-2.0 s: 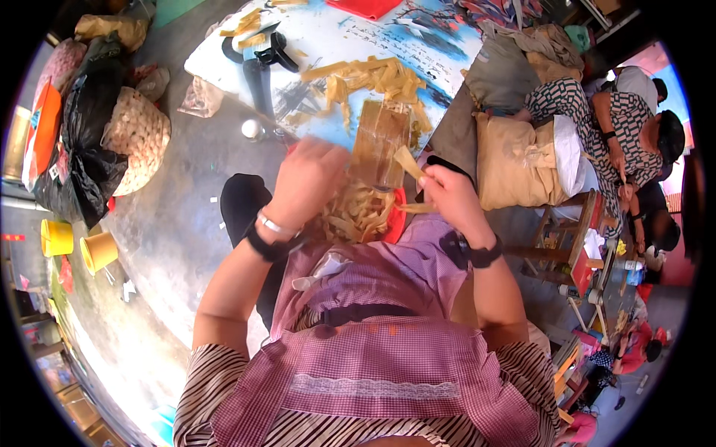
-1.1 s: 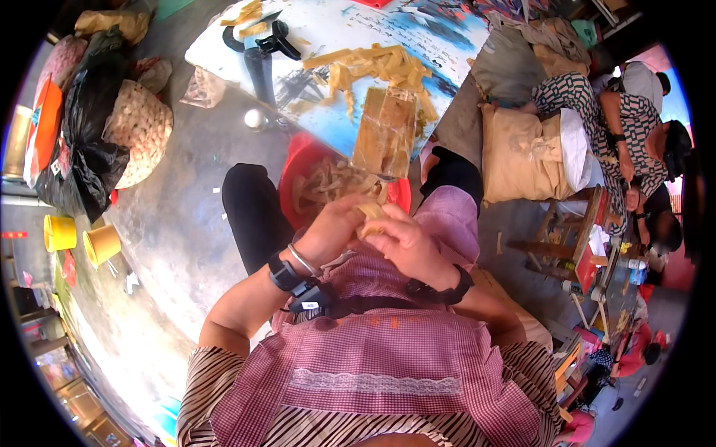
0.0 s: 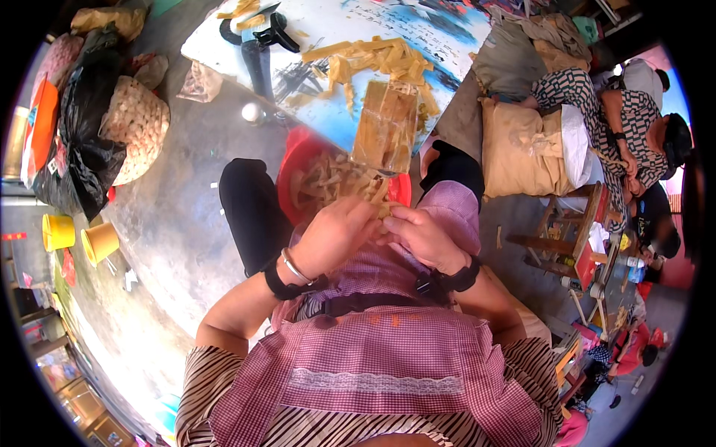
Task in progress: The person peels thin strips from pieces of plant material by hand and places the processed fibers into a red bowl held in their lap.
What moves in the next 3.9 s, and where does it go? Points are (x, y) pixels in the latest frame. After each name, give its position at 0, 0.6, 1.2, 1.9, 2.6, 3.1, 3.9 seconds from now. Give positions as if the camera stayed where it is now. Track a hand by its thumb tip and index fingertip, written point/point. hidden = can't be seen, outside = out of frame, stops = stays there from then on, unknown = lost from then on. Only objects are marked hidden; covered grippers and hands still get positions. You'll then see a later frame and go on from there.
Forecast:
bunch of pale yellow plant strips: (381, 210) (382, 228) (386, 220) (388, 228) (366, 217) (383, 211) (380, 220)
left hand: (375, 225)/(370, 216) (353, 231)/(349, 233) (357, 216)/(349, 213) (358, 217)/(379, 198) (361, 206)/(369, 195) (361, 212)/(369, 205) (366, 214)/(368, 204)
right hand: (385, 219)/(372, 217) (413, 225)/(407, 226) (412, 230)/(410, 227) (396, 224)/(388, 231) (388, 237)/(378, 205) (388, 231)/(383, 224) (388, 226)/(376, 220)

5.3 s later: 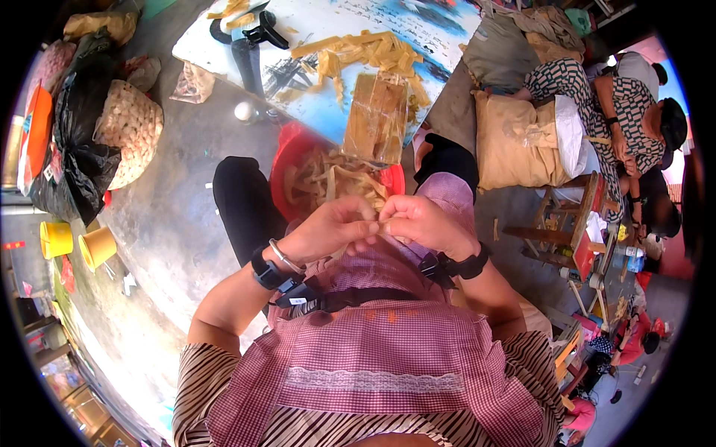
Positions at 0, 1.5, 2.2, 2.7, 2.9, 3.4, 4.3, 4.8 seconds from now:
bunch of pale yellow plant strips: (378, 223) (371, 188) hidden hidden hidden hidden hidden hidden
left hand: (373, 227)/(369, 226) (357, 220)/(358, 216) (406, 247)/(414, 233) (419, 268)/(431, 258) (420, 257)/(425, 247) (418, 233)/(417, 225) (421, 248)/(428, 238) (408, 280)/(423, 268)
right hand: (385, 227)/(383, 225) (382, 192)/(377, 193) unknown

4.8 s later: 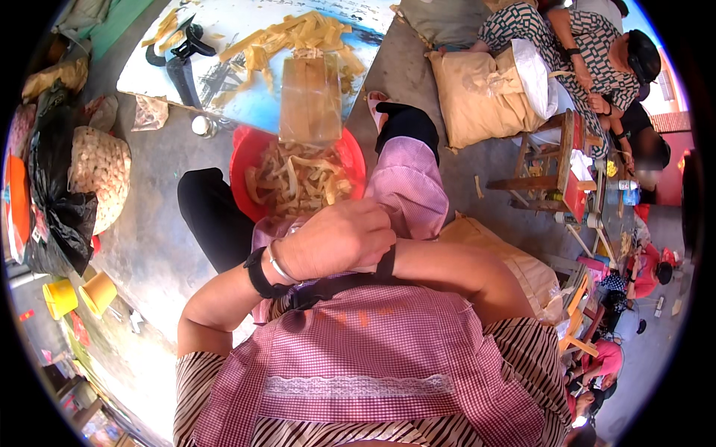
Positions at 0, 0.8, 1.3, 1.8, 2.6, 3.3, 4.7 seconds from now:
left hand: (376, 256)/(389, 240) (377, 214)/(383, 201) (345, 206)/(351, 197) (343, 220)/(348, 208) (376, 178)/(368, 176) (376, 167)/(366, 166) (386, 198)/(385, 188)

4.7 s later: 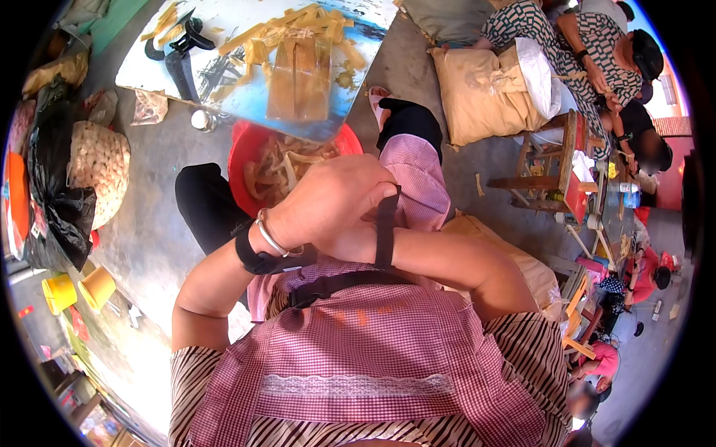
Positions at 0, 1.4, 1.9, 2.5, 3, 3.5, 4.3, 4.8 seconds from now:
bunch of pale yellow plant strips: hidden hidden hidden (320, 165) (300, 208) (322, 192) (325, 179) (319, 189)
left hand: (384, 197)/(383, 186) (368, 207)/(368, 195) (361, 209)/(366, 200) (291, 147)/(300, 151) (281, 126)/(280, 125) (300, 163)/(299, 154) (302, 194)/(307, 159) (291, 195)/(291, 184)
right hand: (305, 233)/(300, 226) (349, 126)/(343, 129) (339, 146)/(340, 143) (334, 168)/(326, 157) (322, 217)/(315, 217) (343, 181)/(334, 184) (352, 180)/(335, 186) (337, 193)/(326, 187)

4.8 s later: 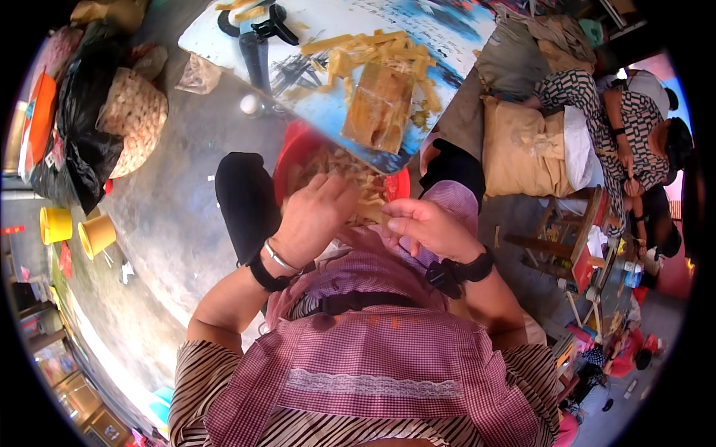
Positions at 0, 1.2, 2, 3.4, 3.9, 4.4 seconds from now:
bunch of pale yellow plant strips: (374, 213) (372, 198) (360, 204) (386, 234) (375, 199) (382, 193)
left hand: (346, 211)/(350, 201) (366, 208)/(371, 201) (356, 216)/(354, 207) (380, 226)/(378, 230) (369, 215)/(366, 217) (361, 188)/(358, 183)
right hand: (391, 222)/(379, 213) (375, 221)/(374, 207) (370, 220)/(363, 219) (396, 228)/(395, 233) (384, 216)/(378, 218) (407, 198)/(402, 198)

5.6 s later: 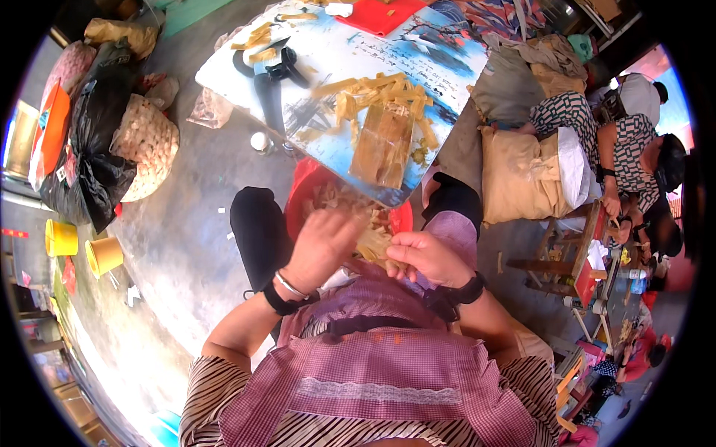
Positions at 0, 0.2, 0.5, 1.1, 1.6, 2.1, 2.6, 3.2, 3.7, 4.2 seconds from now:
bunch of pale yellow plant strips: (376, 246) (379, 243) (371, 238) (383, 229) (386, 248) (389, 247) (391, 261) (398, 158) (409, 153) (406, 211)
left hand: (347, 239)/(361, 219) (351, 242)/(366, 223) (363, 230)/(374, 223) (372, 245)/(373, 233) (375, 248)/(374, 241) (361, 245)/(351, 246) (375, 254)/(371, 257) (360, 159)/(361, 152) (339, 147)/(338, 145) (352, 215)/(359, 201)
right hand: (391, 247)/(385, 258) (389, 260)/(378, 237) (377, 256)/(368, 247) (380, 248)/(378, 233) (392, 252)/(378, 245) (416, 236)/(412, 241) (395, 250)/(394, 256) (424, 169)/(421, 174) (419, 160)/(415, 168) (422, 217)/(413, 222)

